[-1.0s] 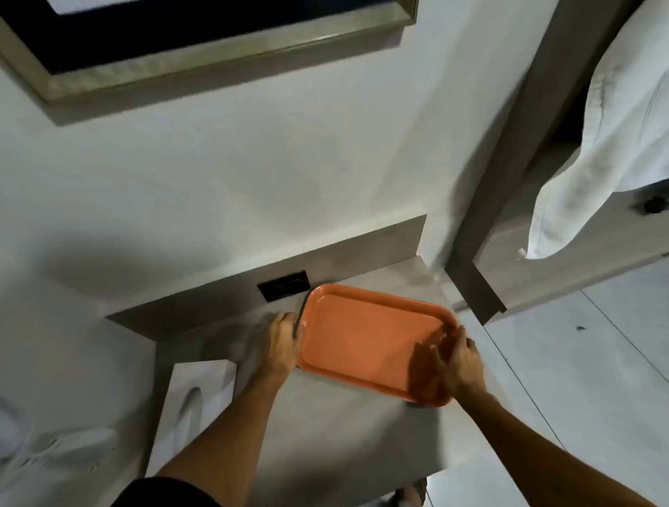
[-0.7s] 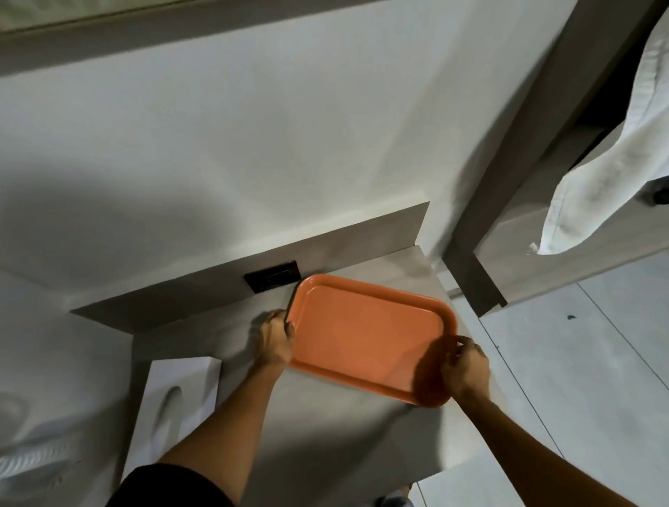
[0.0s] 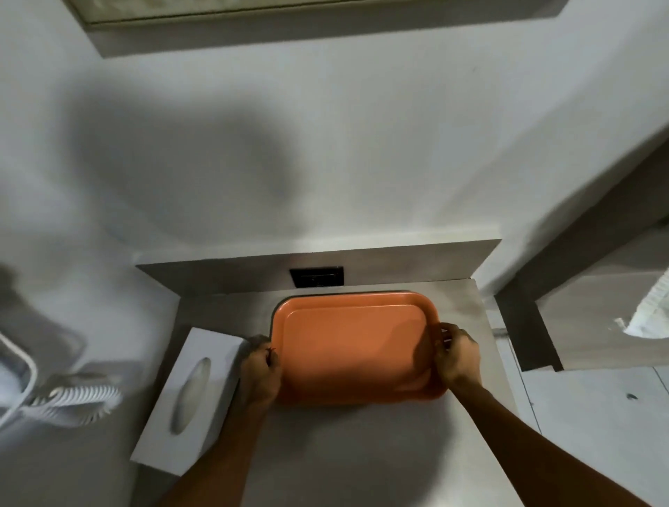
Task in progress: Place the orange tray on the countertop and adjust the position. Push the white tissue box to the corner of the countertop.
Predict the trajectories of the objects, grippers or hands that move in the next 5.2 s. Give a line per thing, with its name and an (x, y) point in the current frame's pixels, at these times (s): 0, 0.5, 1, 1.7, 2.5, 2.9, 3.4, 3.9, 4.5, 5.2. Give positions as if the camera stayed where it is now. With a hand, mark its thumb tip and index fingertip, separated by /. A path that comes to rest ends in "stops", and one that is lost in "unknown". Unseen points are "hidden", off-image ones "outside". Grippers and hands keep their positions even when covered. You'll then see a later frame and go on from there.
orange plastic tray: (356, 347) (357, 347) (359, 346) (357, 335) (365, 335) stops
white tissue box: (191, 397) (191, 397) (191, 397) (191, 397) (166, 399) (178, 383) (175, 341) (172, 336) (170, 339) (161, 339)
left hand: (272, 355)/(274, 358) (299, 358)/(280, 334) (337, 441)/(324, 392) (327, 426)/(312, 382) (212, 432)/(161, 400) (217, 421)/(169, 388) (215, 372)/(167, 349) (215, 365)/(168, 344) (211, 389)/(191, 365) (207, 385)/(196, 361)
right hand: (441, 340)/(442, 330) (423, 350)/(435, 325) (385, 445)/(388, 398) (371, 431)/(375, 383) (242, 457)/(240, 412) (245, 458)/(243, 412) (248, 457)/(244, 412) (243, 455)/(244, 413) (220, 360)/(220, 324) (231, 356)/(230, 322)

